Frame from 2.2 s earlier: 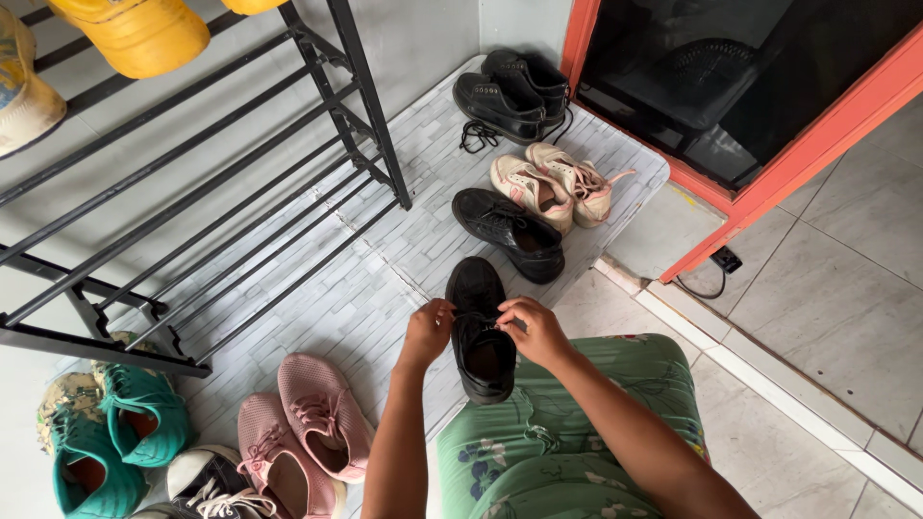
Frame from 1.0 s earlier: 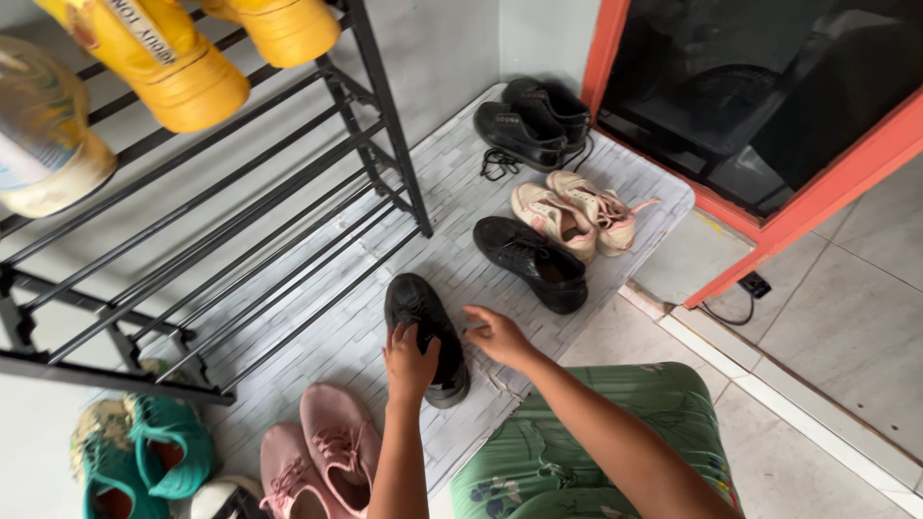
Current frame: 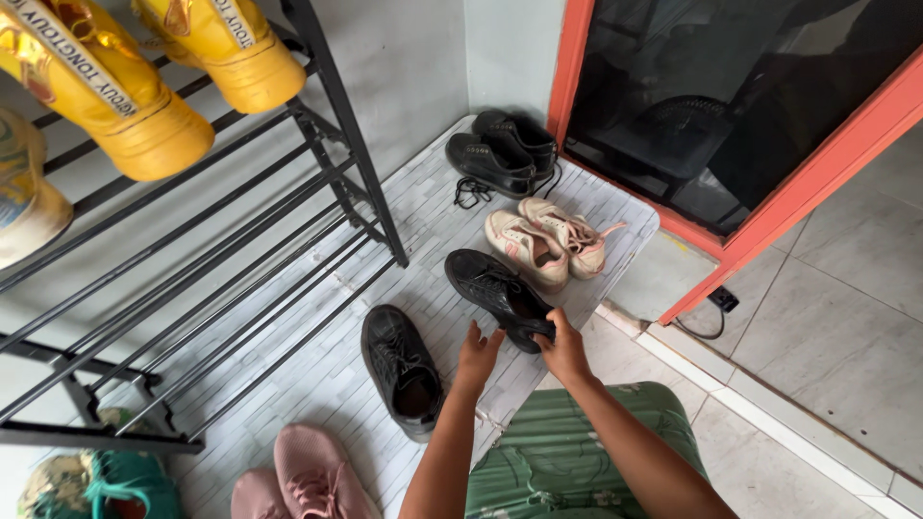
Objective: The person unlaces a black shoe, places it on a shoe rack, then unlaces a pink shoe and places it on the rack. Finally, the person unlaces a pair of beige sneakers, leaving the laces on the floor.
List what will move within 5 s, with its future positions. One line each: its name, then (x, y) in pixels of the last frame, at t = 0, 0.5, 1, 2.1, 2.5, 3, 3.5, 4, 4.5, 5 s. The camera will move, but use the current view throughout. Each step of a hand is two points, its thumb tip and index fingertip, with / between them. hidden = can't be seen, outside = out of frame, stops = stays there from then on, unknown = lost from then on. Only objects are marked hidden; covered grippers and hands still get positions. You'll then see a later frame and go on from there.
black sneaker: (402, 371) (402, 371) (402, 371) (402, 371) (402, 371) (406, 377) (349, 337) (187, 259) (183, 214) (182, 215)
black sneaker: (499, 297) (430, 273) (305, 186) (276, 160) stops
left hand: (501, 329)/(472, 320) (471, 319)/(421, 293) (339, 221)/(306, 205) (312, 237)/(281, 212) (381, 362)/(359, 349) (411, 405)/(411, 394) (383, 394)/(347, 366) (206, 278)/(193, 268) (171, 221)/(193, 227) (205, 258)/(192, 251)
right hand: (533, 334)/(548, 319) (494, 323)/(509, 306) (364, 245)/(374, 195) (363, 236)/(369, 170) (430, 350)/(431, 308) (428, 402)/(439, 367) (422, 399)/(424, 321) (268, 316)/(260, 243) (226, 257)/(226, 196) (248, 264)/(240, 188)

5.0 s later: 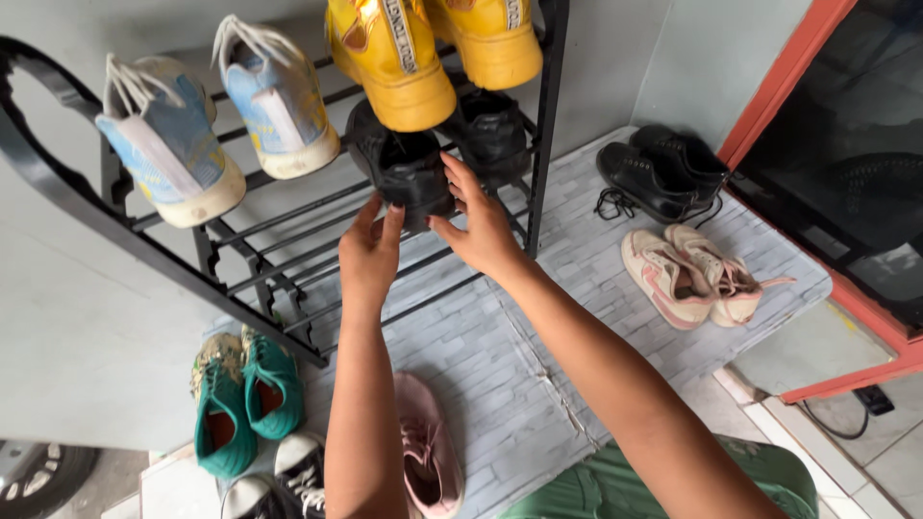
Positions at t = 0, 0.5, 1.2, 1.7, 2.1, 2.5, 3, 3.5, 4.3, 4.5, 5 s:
pink knit shoe: (427, 447) (427, 447) (431, 432) (534, 366) (565, 369) (569, 370) (570, 370) (574, 365) (569, 372) (571, 377) (565, 344)
pink knit shoe: (361, 456) (361, 456) (379, 460) (497, 394) (523, 391) (524, 392) (531, 396) (530, 394) (532, 407) (531, 429) (531, 429)
left hand: (397, 206)/(380, 195) (423, 372)/(409, 360) (415, 415)/(413, 404) (513, 362)/(520, 346) (549, 360)/(550, 344) (560, 388)/(558, 357) (544, 369)/(541, 357) (527, 423)/(518, 382) (516, 414)/(518, 370) (522, 407)/(529, 370) (551, 388)/(531, 353)
right hand: (429, 221)/(445, 152) (465, 356)/(461, 326) (452, 451)/(448, 419) (547, 397)/(547, 366) (564, 395)/(571, 368) (571, 382)/(573, 369) (576, 377)/(573, 364) (547, 401)/(537, 381) (564, 420)/(580, 388) (573, 444)/(589, 411) (591, 417)/(608, 414)

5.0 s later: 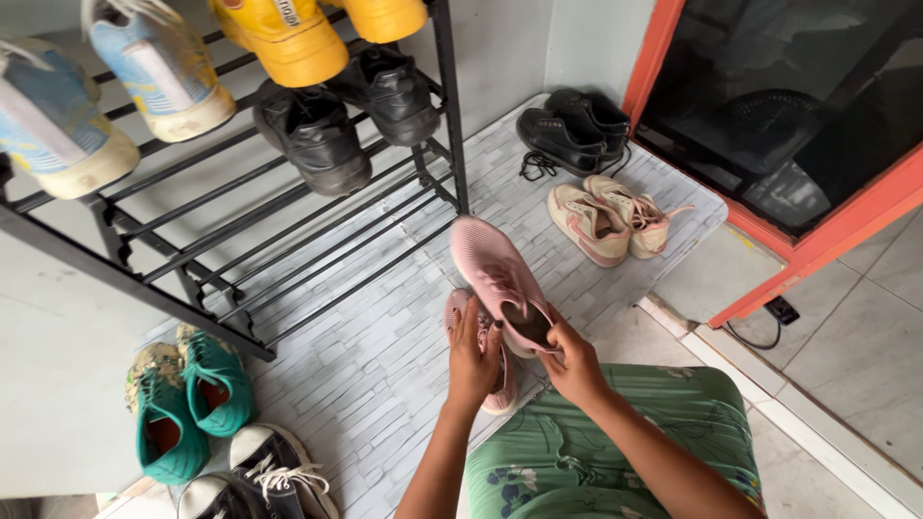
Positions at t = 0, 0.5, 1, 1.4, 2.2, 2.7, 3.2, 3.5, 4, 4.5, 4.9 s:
pink knit shoe: (503, 285) (326, 235) (247, 170) (254, 177) (248, 170) stops
pink knit shoe: (480, 353) (480, 353) (480, 353) (480, 353) (475, 337) (475, 341) (347, 299) (215, 244) (182, 227) (178, 225) (160, 224)
left hand: (497, 328)/(474, 301) (339, 285)/(326, 256) (254, 200)/(227, 186) (255, 198)/(228, 190) (486, 363)/(447, 333) (463, 369)/(448, 346) (355, 369)/(312, 336) (213, 305)/(169, 285) (156, 244)/(128, 234) (179, 249)/(114, 244) (358, 289)/(317, 266)
right hand: (538, 350)/(552, 343) (391, 298)/(397, 270) (286, 213)/(291, 180) (279, 210)/(265, 153) (486, 322)/(485, 294) (487, 364)/(499, 321) (400, 389)/(399, 325) (283, 337)/(271, 273) (200, 270)/(198, 209) (195, 259)/(181, 181) (366, 277)/(353, 233)

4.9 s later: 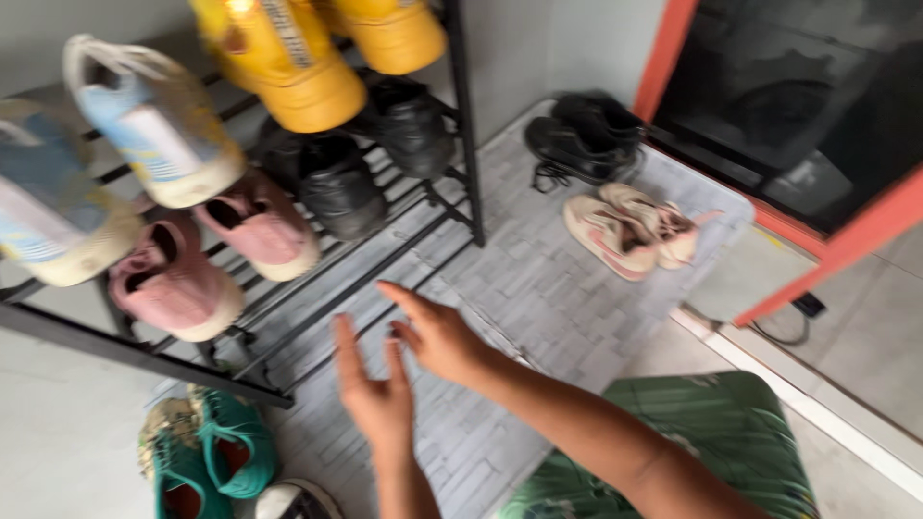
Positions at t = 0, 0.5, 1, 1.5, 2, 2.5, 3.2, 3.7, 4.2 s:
beige and pink sneaker: (607, 236) (607, 236) (603, 241) (593, 257) (535, 333) (538, 329) (555, 326) stops
beige and pink sneaker: (652, 225) (652, 225) (634, 231) (626, 246) (560, 318) (561, 326) stops
pink shoelace: (672, 222) (672, 222) (658, 234) (650, 248) (586, 322) (595, 311) (587, 308) (580, 301) (595, 305)
left hand: (390, 340)/(346, 319) (579, 326)/(559, 295) (615, 299)/(612, 267) (597, 308)/(594, 290) (534, 388)/(532, 371) (548, 364)/(547, 325) (564, 318)/(557, 312) (557, 317)/(557, 308) (530, 307)/(527, 304)
right hand: (397, 326)/(383, 282) (599, 302)/(597, 284) (638, 285)/(631, 254) (635, 293)/(619, 272) (574, 367)/(556, 351) (600, 297)/(587, 285) (596, 293)/(587, 286) (575, 309)/(572, 304) (602, 282)/(595, 279)

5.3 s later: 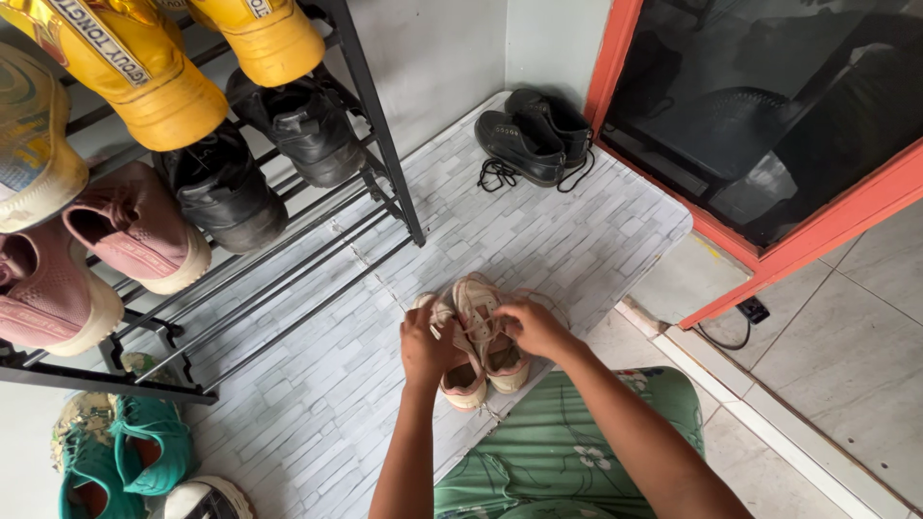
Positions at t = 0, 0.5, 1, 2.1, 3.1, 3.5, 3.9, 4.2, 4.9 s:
pink shoelace: (487, 314) (483, 315) (520, 274) (504, 288) (477, 292) (496, 265) (543, 252) (553, 249) (558, 259)
left hand: (451, 320)/(434, 298) (474, 326)/(473, 323) (466, 299)/(468, 297) (449, 311)/(432, 285) (461, 293)/(461, 288) (450, 288)/(444, 288) (454, 287)/(448, 287) (454, 295)/(452, 290) (481, 297)/(478, 297)
right hand: (507, 329)/(497, 316) (505, 325)/(507, 314) (536, 251)/(538, 249) (509, 313)/(505, 306) (498, 304)/(481, 288) (516, 260)/(516, 258) (555, 231)/(554, 226) (576, 224)/(577, 221) (530, 291)/(521, 277)

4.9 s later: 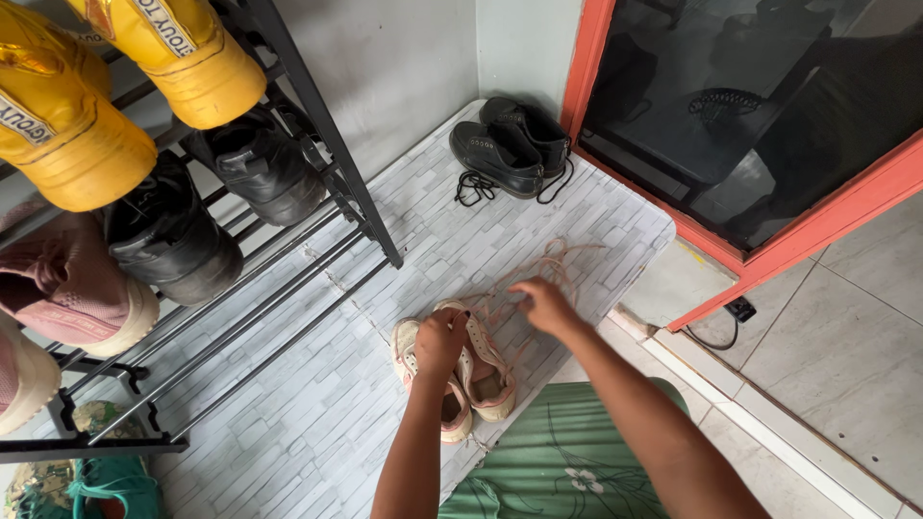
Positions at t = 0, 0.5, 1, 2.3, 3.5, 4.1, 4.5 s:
pink shoelace: (544, 270) (519, 280) (528, 280) (508, 288) (542, 280) (554, 248) (547, 264)
left hand: (465, 316)/(462, 316) (422, 285)/(422, 290) (443, 314)/(429, 296) (373, 314)/(374, 315) (450, 313)/(450, 314) (461, 311)/(457, 311) (471, 338)/(466, 332)
right hand: (517, 305)/(507, 290) (529, 281)/(528, 276) (530, 296)/(526, 292) (546, 272)/(546, 268) (527, 319)/(521, 302) (534, 268)/(535, 263) (476, 315)/(475, 318)

